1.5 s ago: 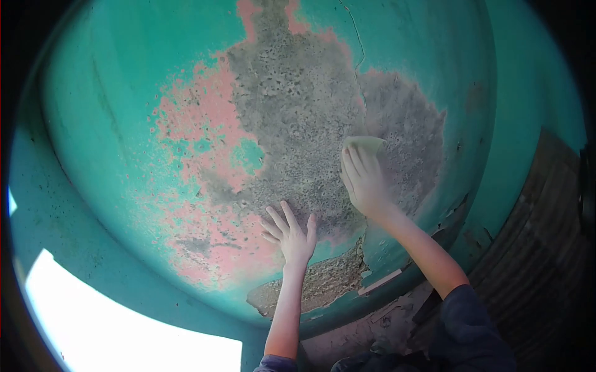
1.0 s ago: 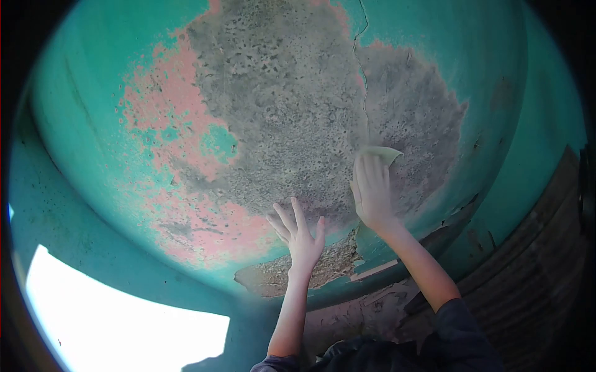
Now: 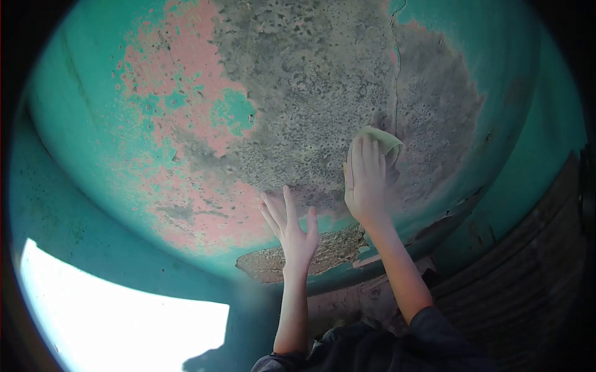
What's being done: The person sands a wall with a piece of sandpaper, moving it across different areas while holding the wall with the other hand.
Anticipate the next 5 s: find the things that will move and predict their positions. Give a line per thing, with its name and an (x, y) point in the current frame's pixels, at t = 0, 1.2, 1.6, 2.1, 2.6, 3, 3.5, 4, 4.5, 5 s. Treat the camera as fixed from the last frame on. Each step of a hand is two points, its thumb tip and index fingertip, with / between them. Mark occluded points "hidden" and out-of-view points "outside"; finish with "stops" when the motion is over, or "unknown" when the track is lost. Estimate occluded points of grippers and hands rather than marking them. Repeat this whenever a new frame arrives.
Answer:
pale green sandpaper sheet: (376, 147) (352, 216) (349, 221) (367, 208) (393, 178) (407, 162) (417, 134) (408, 152) (413, 124) (408, 152)
left hand: (312, 211)/(287, 187) (314, 217)/(276, 200) (314, 219)/(275, 203) (313, 219)/(274, 203) (312, 219)/(273, 204) (314, 226)/(276, 205) (375, 183)/(359, 149) (372, 181)/(358, 155) (375, 187)/(356, 157) (367, 196)/(351, 165)
right hand: (348, 171)/(358, 140) (330, 229)/(341, 210) (326, 234)/(340, 219) (343, 219)/(359, 204) (364, 191)/(384, 175) (380, 179)/(399, 160) (397, 161)/(410, 129) (395, 177)/(402, 146) (403, 159)/(403, 125) (399, 180)/(398, 149)

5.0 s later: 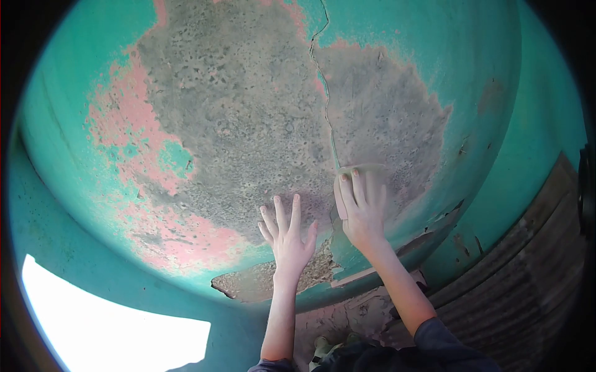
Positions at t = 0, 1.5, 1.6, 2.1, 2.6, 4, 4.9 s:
pale green sandpaper sheet: (359, 179) (270, 221) (261, 219) (237, 202) (220, 192) (204, 196) (214, 210)
left hand: (315, 226)/(296, 197) (242, 259)/(218, 239) (239, 261)/(215, 242) (231, 263)/(206, 246) (232, 261)/(204, 248) (234, 261)/(204, 248) (234, 266)/(207, 249)
right hand: (351, 208)/(345, 177) (259, 243)/(253, 219) (250, 243)/(248, 220) (227, 231)/(223, 204) (211, 226)/(206, 199) (208, 227)/(190, 202) (212, 232)/(198, 208)

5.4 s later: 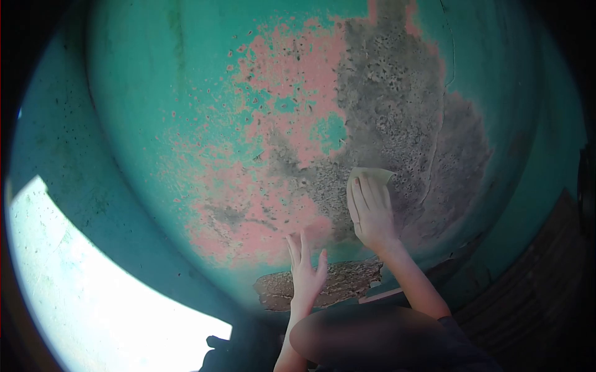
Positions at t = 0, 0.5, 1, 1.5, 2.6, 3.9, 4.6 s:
pale green sandpaper sheet: (370, 181) (376, 129) (382, 117) (380, 103) (366, 52) (365, 77) (363, 29)
left hand: (324, 253)/(303, 230) (354, 171)/(340, 141) (342, 168)/(331, 143) (339, 168)/(331, 142) unknown
right hand: (358, 210)/(356, 182) (375, 165)/(363, 134) (382, 153)/(369, 121) (375, 138)/(367, 104) (355, 90)/(352, 51) (356, 114)/(349, 74) (357, 64)/(348, 27)

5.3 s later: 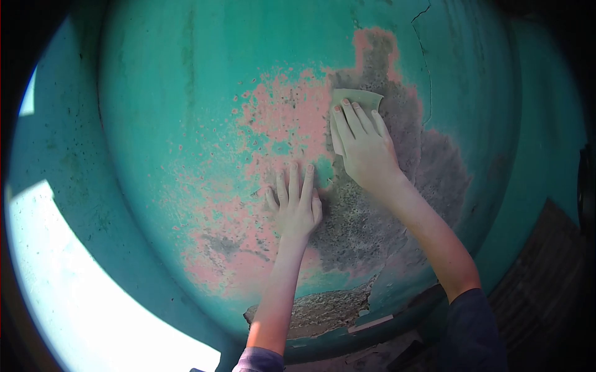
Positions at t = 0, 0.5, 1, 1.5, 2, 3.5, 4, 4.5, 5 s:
pale green sandpaper sheet: (355, 109) (352, 90) (349, 88) (356, 83) (367, 102) (379, 95) (369, 101) (350, 87) (346, 84)
right hand: (349, 140)/(340, 109) (346, 123)/(337, 89) (339, 122)/(333, 88) (346, 119)/(340, 85) (356, 135)/(349, 103) (373, 126)/(365, 96) (367, 131)/(354, 103) (348, 118)/(332, 90) (342, 116)/(329, 87)

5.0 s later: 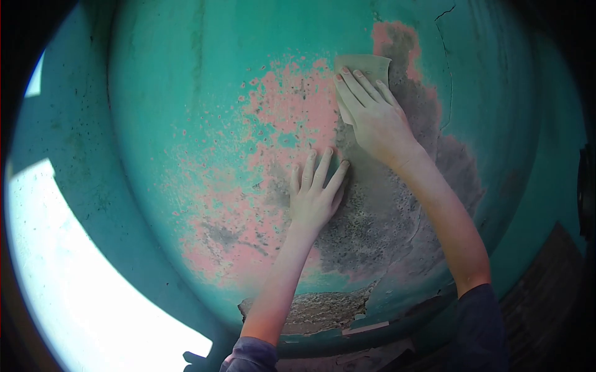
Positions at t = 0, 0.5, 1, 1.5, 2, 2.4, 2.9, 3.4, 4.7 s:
pale green sandpaper sheet: (361, 78) (362, 70) (368, 79) (368, 88) (366, 66) (372, 66) (373, 66) (365, 84) (360, 67)
left hand: (336, 183)/(345, 163) (336, 184)/(342, 164) (333, 188)/(342, 164) (335, 190)/(343, 165) (333, 190)/(342, 164) (333, 189)/(343, 164) (330, 188)/(339, 170) (332, 189)/(339, 176) (335, 190)/(338, 175)
right hand: (355, 111)/(343, 80) (355, 104)/(344, 71) (357, 118)/(350, 83) (359, 122)/(349, 88) (357, 100)/(347, 66) (364, 102)/(353, 68) (364, 100)/(352, 68) (356, 119)/(344, 86) (357, 102)/(341, 69)

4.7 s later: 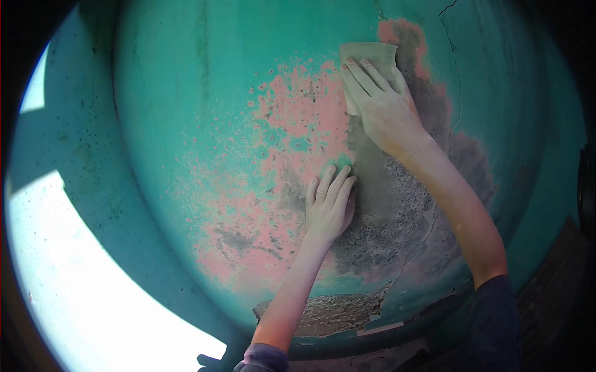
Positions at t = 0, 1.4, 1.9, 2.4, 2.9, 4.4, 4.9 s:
pale green sandpaper sheet: (368, 67) (376, 92) (373, 100) (382, 85) (375, 68) (356, 101) (347, 96)
left hand: (348, 192)/(351, 177) (319, 164)/(314, 131) (318, 165)/(314, 132) (316, 166)/(314, 132) (317, 165)/(309, 133) (317, 179)/(297, 151) unknown
right hand: (367, 103)/(349, 70) (365, 128)/(354, 96) (364, 132)/(353, 101) (376, 121)/(364, 87) (363, 104)/(354, 71) (362, 134)/(344, 105) (352, 132)/(332, 103)

